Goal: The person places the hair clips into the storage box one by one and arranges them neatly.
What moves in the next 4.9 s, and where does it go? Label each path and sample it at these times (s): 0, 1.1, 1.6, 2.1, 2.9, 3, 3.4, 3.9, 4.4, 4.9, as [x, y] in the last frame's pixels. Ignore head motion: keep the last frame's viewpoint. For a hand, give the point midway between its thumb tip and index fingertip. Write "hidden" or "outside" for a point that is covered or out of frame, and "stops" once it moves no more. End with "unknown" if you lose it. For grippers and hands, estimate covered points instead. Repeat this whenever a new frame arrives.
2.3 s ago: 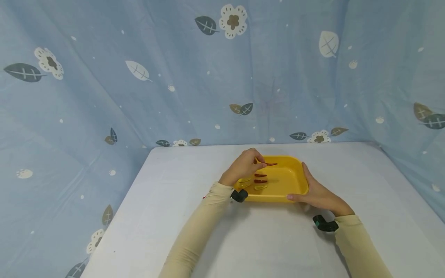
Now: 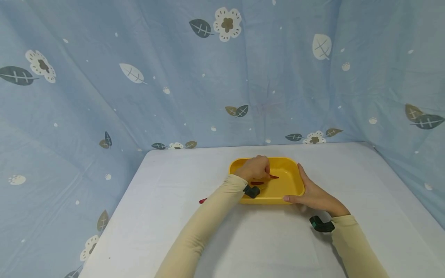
left hand: [269, 179] [265, 162] [234, 162] [206, 172] [198, 197] [198, 200] [199, 205] stops

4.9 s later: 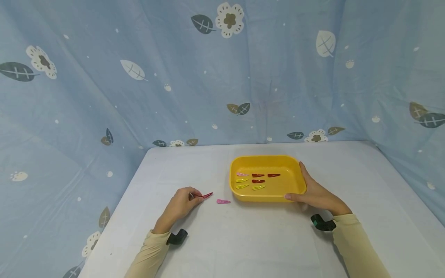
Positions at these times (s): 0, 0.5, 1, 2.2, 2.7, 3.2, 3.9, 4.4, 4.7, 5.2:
dark red hair clip: [207, 195] [209, 191] [214, 186] [241, 176] [252, 175] [264, 174] [272, 173] [276, 175] [278, 177] [278, 179]
left hand: [200, 201] [202, 197] [207, 192] [234, 181] [245, 180] [256, 178] [265, 177] [270, 179] stops

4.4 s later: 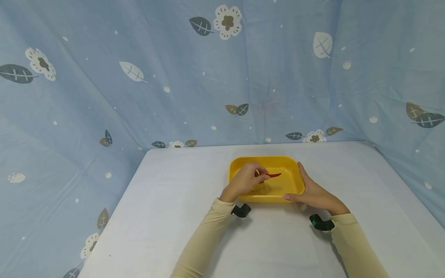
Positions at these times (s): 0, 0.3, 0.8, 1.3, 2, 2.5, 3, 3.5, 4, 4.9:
left hand: [269, 179] [271, 180] [271, 182] [270, 181] [268, 182] [269, 182] [269, 183] [268, 180] [258, 173] [217, 186]

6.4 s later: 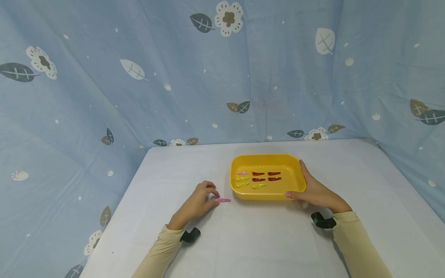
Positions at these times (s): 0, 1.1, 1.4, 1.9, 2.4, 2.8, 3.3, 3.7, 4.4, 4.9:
pink hair clip: [224, 200] [223, 198] [223, 195] [224, 194] [228, 193] [231, 194] [242, 187] [248, 184] [260, 180] [270, 179]
left hand: [217, 203] [216, 201] [215, 199] [219, 198] [223, 197] [224, 197] [236, 191] [242, 187] [254, 182] [263, 181]

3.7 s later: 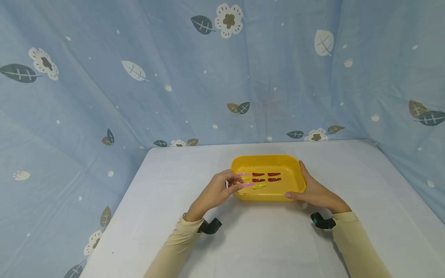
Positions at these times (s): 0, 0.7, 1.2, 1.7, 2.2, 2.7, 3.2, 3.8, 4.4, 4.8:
pink hair clip: [248, 184] [259, 180] [270, 179] [273, 179] [276, 181] [277, 182] [277, 184] stops
left hand: [242, 187] [254, 183] [263, 181] [267, 182] [270, 182] [272, 184] [271, 185] [270, 187] stops

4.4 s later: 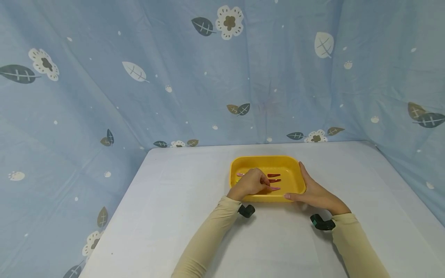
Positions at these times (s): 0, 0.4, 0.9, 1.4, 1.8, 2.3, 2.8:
left hand: [270, 189] [271, 191] [272, 191] [272, 191] [272, 191] [270, 184] [250, 168]

